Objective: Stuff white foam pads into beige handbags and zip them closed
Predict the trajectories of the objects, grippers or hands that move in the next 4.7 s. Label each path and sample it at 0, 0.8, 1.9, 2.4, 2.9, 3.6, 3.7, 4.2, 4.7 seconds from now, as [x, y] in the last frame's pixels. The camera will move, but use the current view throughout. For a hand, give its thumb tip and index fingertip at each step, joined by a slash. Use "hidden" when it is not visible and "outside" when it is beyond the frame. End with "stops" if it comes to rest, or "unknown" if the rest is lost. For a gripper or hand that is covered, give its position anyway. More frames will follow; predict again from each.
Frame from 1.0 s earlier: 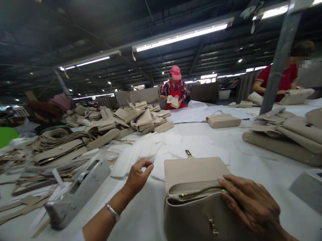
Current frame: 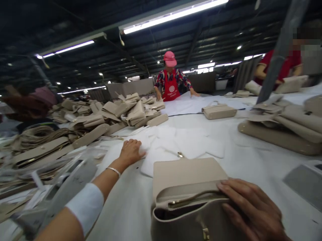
beige handbag with gold clasp: [196, 209] [214, 180] hidden outside outside [211, 240] outside [211, 240] outside
white foam pad: [206, 147] [211, 145] hidden outside outside [223, 204] [224, 203] [235, 211] outside
left hand: [147, 151]/[143, 146] [215, 153]/[214, 139] unknown
right hand: [231, 205]/[222, 188] [224, 187]/[224, 188] outside/[253, 237] outside outside [234, 203]/[229, 175] [233, 205]/[230, 178] [243, 215]/[243, 184] outside/[243, 225]

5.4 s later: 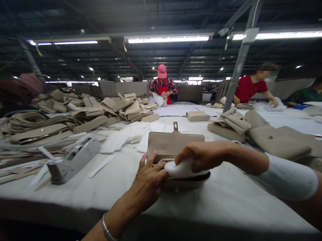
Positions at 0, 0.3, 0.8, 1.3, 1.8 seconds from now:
white foam pad: [185, 168] [183, 166] [177, 161] hidden hidden
right hand: [199, 170]/[177, 167] [193, 164]/[178, 159] [189, 155]/[184, 151] [170, 173]/[168, 171] [174, 173]/[170, 172]

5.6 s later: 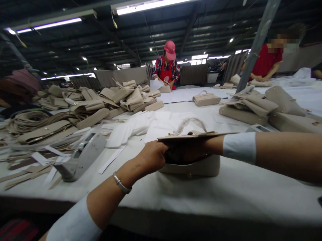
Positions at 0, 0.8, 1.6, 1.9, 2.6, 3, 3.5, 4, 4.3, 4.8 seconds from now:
beige handbag with gold clasp: hidden [181, 160] [190, 154] [193, 155] [189, 155] [188, 156] [190, 159] [195, 151] [194, 148] [193, 148]

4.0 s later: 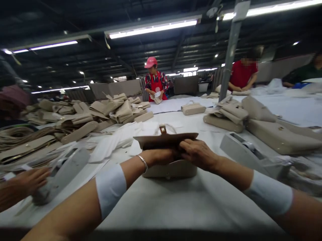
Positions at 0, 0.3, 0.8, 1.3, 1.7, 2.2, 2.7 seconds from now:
beige handbag with gold clasp: [169, 163] [169, 159] stops
white foam pad: hidden hidden [174, 156] [180, 152] [180, 152] [180, 152] hidden
left hand: [177, 160]/[177, 164] [179, 157]/[176, 161] [168, 150]/[166, 154] [178, 154]/[176, 156] [190, 154]/[183, 150] [185, 148]/[182, 148] [171, 146]/[168, 148]
right hand: [182, 153]/[182, 151] [189, 156]/[188, 154] [188, 157]/[189, 154] [189, 156]/[188, 151] [186, 150]/[185, 150] [188, 151]/[187, 150] [188, 155]/[192, 155]

